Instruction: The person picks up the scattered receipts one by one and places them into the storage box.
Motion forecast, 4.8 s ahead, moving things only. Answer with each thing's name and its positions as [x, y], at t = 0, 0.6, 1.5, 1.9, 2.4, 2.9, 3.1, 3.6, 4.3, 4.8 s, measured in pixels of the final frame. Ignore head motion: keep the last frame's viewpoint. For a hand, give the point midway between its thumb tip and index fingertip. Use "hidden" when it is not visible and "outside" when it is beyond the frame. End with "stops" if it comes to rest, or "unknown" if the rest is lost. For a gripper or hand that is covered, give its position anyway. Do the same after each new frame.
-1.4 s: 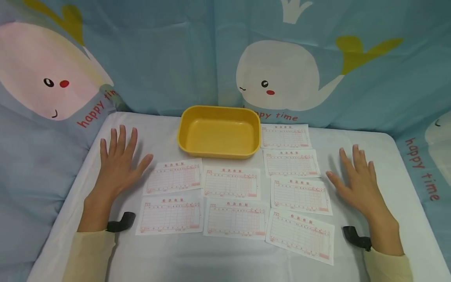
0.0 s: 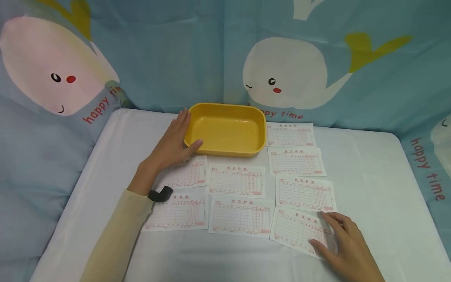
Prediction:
white receipt with red print: [302, 233] [303, 233] [307, 243] [314, 248] [315, 239] [306, 202] [294, 188] [280, 155] [247, 132] [237, 131]
right hand: [314, 231] [317, 239] [328, 245] [333, 245] [339, 232] [332, 200] [321, 187] [305, 156] [266, 127] [252, 122]

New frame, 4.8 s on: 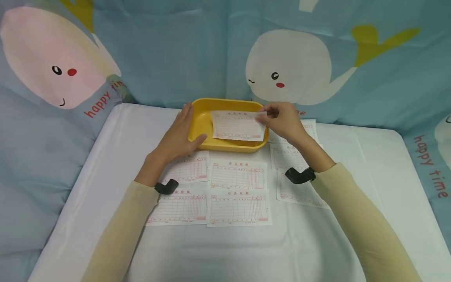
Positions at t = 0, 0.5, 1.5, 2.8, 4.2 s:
white receipt with red print: [239, 126] [236, 124] [227, 130] stops
right hand: [255, 117] [250, 113] [248, 110] [304, 173] [327, 197]

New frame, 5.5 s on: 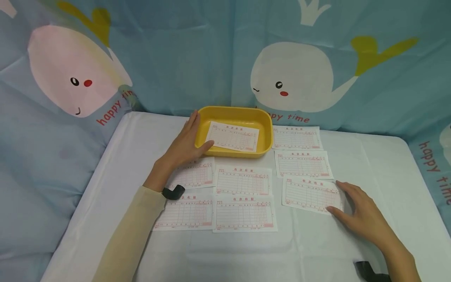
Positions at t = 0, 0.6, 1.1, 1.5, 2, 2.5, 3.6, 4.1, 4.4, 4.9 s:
white receipt with red print: [312, 196] [314, 195] [309, 202] [306, 199] [306, 199] [307, 192] [303, 174] [297, 163] [289, 153] [277, 138]
right hand: [330, 196] [332, 196] [330, 199] [328, 200] [329, 198] [330, 193] [329, 177] [324, 166] [315, 156] [300, 137]

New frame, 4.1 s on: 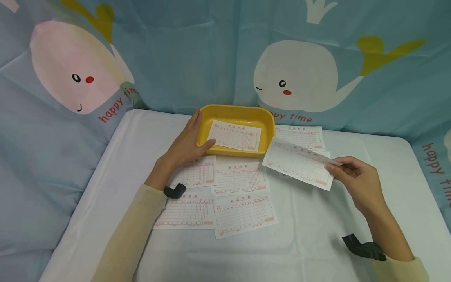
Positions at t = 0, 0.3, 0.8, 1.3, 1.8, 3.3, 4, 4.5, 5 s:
white receipt with red print: [300, 163] [291, 153] [279, 138] [261, 134] [252, 132] [237, 138] stops
right hand: [327, 166] [318, 156] [303, 137] [283, 130] [271, 126] [257, 114] [280, 131] [298, 150] [309, 158]

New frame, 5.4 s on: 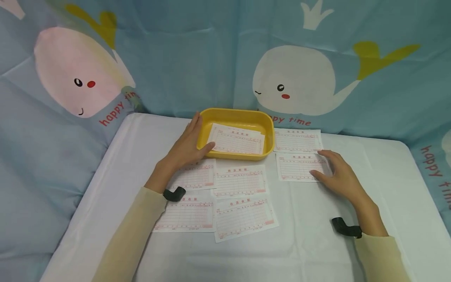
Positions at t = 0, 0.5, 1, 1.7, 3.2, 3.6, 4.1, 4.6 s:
white receipt with red print: [304, 168] [305, 168] [306, 167] [306, 166] [307, 175] [312, 173] [311, 167] [304, 141]
right hand: [314, 164] [315, 164] [316, 164] [315, 167] [325, 173] [333, 175] [332, 170] [325, 151]

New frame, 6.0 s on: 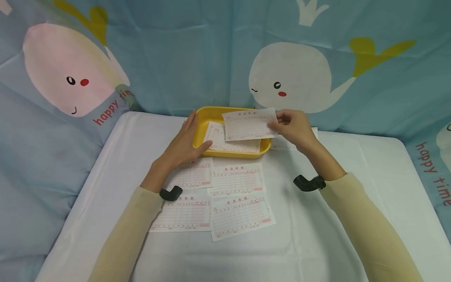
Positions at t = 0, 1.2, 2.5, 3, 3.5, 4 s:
white receipt with red print: [251, 125] [232, 132] [227, 140] stops
right hand: [266, 123] [250, 114] [251, 174] [250, 202] [252, 207] [253, 209]

